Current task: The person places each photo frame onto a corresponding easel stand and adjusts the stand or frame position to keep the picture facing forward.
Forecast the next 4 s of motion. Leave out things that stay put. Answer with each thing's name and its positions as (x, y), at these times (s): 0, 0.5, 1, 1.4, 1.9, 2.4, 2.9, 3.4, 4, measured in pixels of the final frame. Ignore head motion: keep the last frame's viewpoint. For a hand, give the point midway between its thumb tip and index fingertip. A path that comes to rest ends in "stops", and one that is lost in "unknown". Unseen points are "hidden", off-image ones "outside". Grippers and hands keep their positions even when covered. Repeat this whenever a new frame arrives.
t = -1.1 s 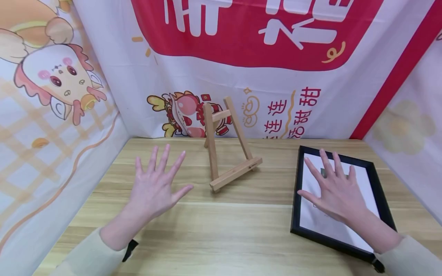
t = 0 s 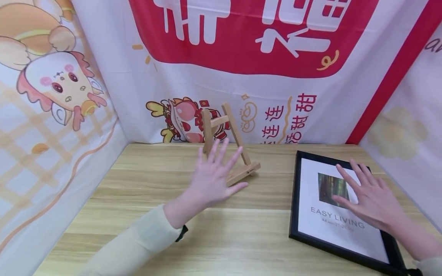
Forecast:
black photo frame: (341, 207) (341, 207) (341, 207) (341, 207) (341, 207) (342, 206) (341, 200) (330, 178) (302, 143)
left hand: (242, 165) (277, 171) (293, 179) (295, 188) (295, 194) (294, 194) (293, 191) (284, 178) (258, 156)
right hand: (331, 181) (351, 186) (369, 195) (376, 206) (376, 209) (376, 207) (374, 202) (365, 178) (339, 146)

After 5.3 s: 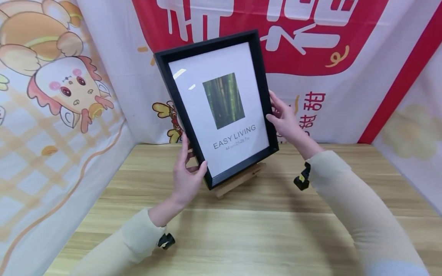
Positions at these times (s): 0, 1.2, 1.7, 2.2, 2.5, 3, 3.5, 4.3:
black photo frame: (224, 113) (219, 130) (219, 129) (219, 130) (219, 130) (223, 130) (237, 130) (253, 129)
wooden easel stand: (239, 181) (239, 181) (239, 181) (239, 181) (231, 190) (231, 191) (238, 192) (245, 195)
left hand: (193, 148) (189, 160) (191, 165) (199, 183) (199, 183) (200, 181) (206, 177) (213, 172)
right hand: (263, 101) (253, 121) (255, 128) (258, 153) (257, 157) (259, 158) (271, 165) (282, 174)

